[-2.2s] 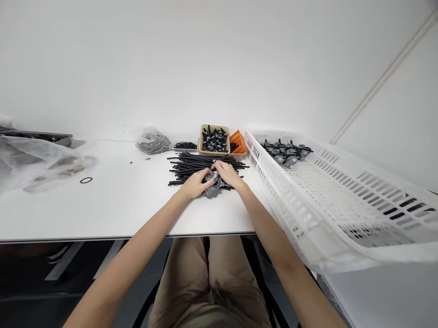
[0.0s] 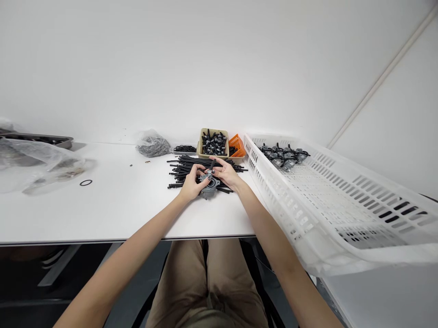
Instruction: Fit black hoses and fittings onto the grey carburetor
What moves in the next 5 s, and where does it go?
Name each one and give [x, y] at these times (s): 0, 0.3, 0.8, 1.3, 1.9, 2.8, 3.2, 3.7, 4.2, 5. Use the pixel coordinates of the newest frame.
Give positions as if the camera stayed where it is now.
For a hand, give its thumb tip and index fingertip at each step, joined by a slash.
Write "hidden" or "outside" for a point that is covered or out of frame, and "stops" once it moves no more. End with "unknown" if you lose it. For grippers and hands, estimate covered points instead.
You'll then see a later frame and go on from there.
grey carburetor: [209, 186] [208, 186] [208, 187] [208, 187] [207, 187] [206, 187] [206, 187] [205, 184] [207, 182] [210, 197]
black elbow cap fitting: [211, 167] [211, 167] [211, 169] [212, 168] [211, 167] [212, 168] [212, 168] [209, 165] [212, 162] [221, 179]
left hand: [209, 179]/[205, 171] [208, 177]/[205, 170] [210, 182]/[206, 170] [208, 181]/[206, 170] [209, 179]/[204, 169] [208, 182]/[205, 169] [209, 181]/[204, 170] [207, 176]/[200, 167] [203, 173]/[206, 165] [211, 188]/[217, 186]
right hand: [210, 172]/[209, 157] [212, 167]/[210, 158] [211, 165]/[213, 165] [213, 170]/[210, 164] [211, 169]/[212, 165] [213, 172]/[214, 167] [214, 173]/[216, 168] [209, 173]/[204, 167] [209, 169]/[207, 167] [210, 180]/[206, 178]

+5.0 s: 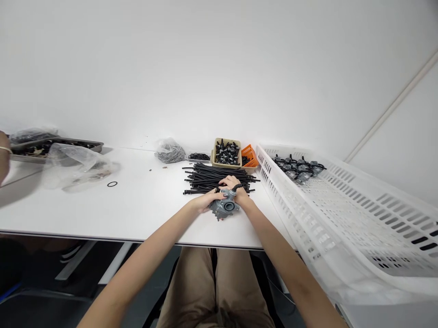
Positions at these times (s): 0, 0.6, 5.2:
grey carburetor: [224, 205] [225, 204] [202, 177]
black elbow cap fitting: [235, 188] [238, 188] [196, 158]
left hand: [227, 196]/[231, 195] [227, 196]/[232, 192] [191, 168]/[197, 171]
right hand: [223, 188]/[219, 186] [241, 167]/[241, 163] [212, 186]/[209, 192]

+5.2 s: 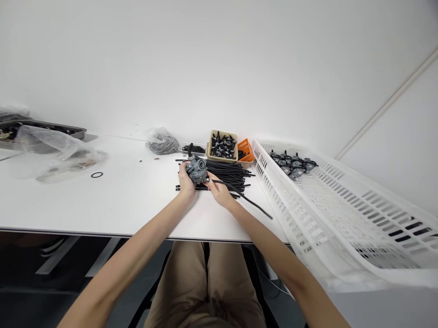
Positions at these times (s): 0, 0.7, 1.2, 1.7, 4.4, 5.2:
grey carburetor: [196, 170] [198, 171] [205, 175] [205, 176] [206, 174] [200, 169]
black elbow cap fitting: [190, 150] [193, 151] [204, 153] [208, 155] [204, 152] [199, 150]
long black hose: [241, 194] [242, 186] [216, 174] hidden [194, 172] [212, 177]
left hand: [185, 161]/[192, 165] [186, 159]/[193, 164] [196, 161]/[201, 166] [197, 162]/[207, 167] [201, 162]/[207, 163] [208, 167]/[197, 159]
right hand: [207, 180]/[203, 187] [210, 176]/[207, 185] [214, 173]/[218, 174] [216, 174]/[214, 162] [217, 174]/[212, 163] [210, 179]/[210, 178]

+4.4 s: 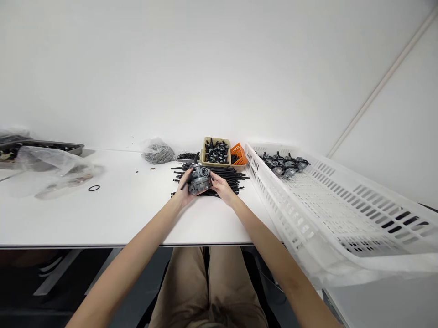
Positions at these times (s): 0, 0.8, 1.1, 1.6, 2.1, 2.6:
long black hose: [188, 179] [206, 182] [207, 183] [209, 182] [210, 182] hidden
left hand: [194, 168]/[200, 169] [201, 173]/[191, 165] [205, 175]/[194, 168] [202, 171]/[195, 169] [200, 172]/[196, 168] [192, 167]/[208, 170]
right hand: [210, 179]/[205, 169] [204, 184]/[204, 183] [208, 184]/[205, 183] [212, 181]/[210, 181] [210, 179]/[214, 178] [218, 173]/[215, 170]

